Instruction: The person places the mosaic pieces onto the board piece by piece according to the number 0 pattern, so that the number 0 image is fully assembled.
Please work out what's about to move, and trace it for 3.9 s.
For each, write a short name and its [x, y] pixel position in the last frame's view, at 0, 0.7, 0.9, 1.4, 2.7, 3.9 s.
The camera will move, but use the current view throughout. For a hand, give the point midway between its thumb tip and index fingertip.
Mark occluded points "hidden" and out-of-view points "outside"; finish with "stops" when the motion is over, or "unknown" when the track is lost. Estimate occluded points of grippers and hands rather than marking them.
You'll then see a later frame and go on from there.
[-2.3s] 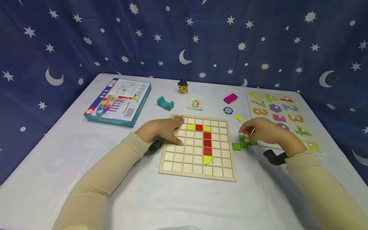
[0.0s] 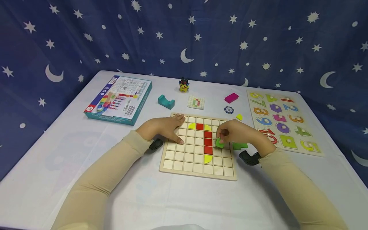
green square tile: [219, 143] [201, 154] [200, 156] stops
right hand: [219, 141] [198, 152] [196, 155] [196, 156] [238, 118] [241, 121]

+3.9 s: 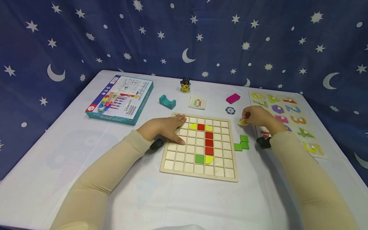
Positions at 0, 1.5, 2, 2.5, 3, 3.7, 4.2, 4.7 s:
yellow quarter-circle tile: [243, 122] [199, 146] [191, 156] stops
right hand: [242, 122] [197, 145] [189, 153] [187, 155] [201, 146] [236, 136] [240, 137] [241, 138]

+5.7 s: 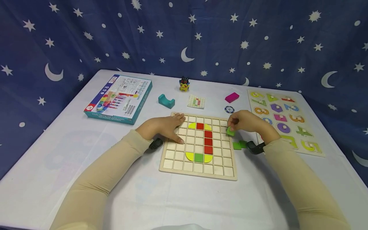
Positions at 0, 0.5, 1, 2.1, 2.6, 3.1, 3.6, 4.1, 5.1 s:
green square tile: [231, 132] [209, 128] [193, 131] stops
green square tile: [243, 144] [243, 144] [243, 144] [243, 144] [243, 144] [244, 145] [244, 144] [245, 141] [216, 133]
right hand: [229, 129] [209, 125] [191, 128] [210, 129] [233, 136] [242, 145] [241, 145] [244, 139] [215, 130]

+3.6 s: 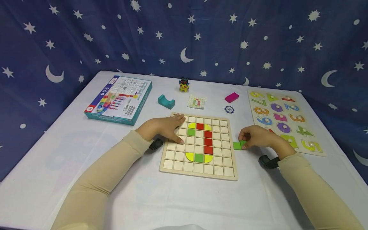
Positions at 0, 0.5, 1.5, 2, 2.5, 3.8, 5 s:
green square tile: [244, 144] [245, 141] [216, 133] [200, 134] [193, 138] stops
right hand: [241, 145] [244, 139] [215, 130] [199, 132] [190, 134] [209, 133] [235, 147]

